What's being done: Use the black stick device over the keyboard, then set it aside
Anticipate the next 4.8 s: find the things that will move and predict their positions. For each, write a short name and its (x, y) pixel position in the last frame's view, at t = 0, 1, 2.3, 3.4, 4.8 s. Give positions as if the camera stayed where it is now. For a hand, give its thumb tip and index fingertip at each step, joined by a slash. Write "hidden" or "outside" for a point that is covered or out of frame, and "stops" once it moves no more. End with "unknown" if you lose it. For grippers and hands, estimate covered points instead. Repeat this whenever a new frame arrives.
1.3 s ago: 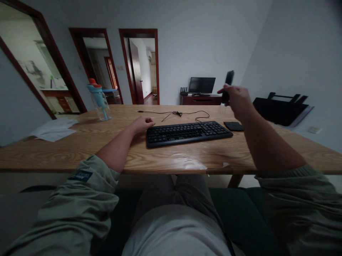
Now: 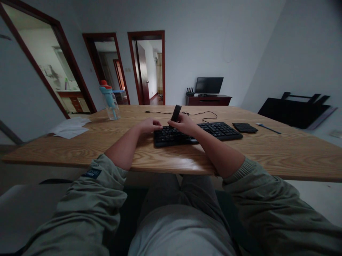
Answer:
black stick device: (175, 116) (181, 119) (180, 120) (180, 119) (184, 120)
left hand: (163, 129)/(161, 130) (170, 137)/(167, 134) (168, 138)/(170, 138) (164, 127)/(163, 128) (170, 136)/(171, 136)
right hand: (168, 123)/(169, 122) (174, 123)/(177, 124) (174, 123)/(174, 123) (173, 121)/(173, 122) (175, 123)/(182, 126)

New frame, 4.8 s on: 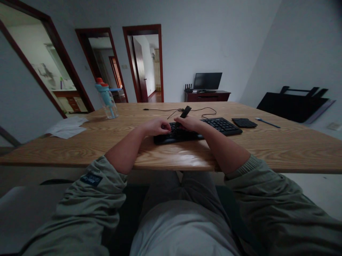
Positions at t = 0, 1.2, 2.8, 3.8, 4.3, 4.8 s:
black stick device: (183, 117) (177, 118) (173, 112) (282, 111) (290, 112) (289, 105)
left hand: (169, 134)/(170, 133) (160, 120)/(154, 123) (158, 123)/(152, 128) stops
right hand: (174, 120)/(181, 123) (166, 120)/(168, 123) (165, 115)/(168, 118) (264, 108)/(268, 110) (272, 113)/(273, 113) (273, 112)/(276, 113)

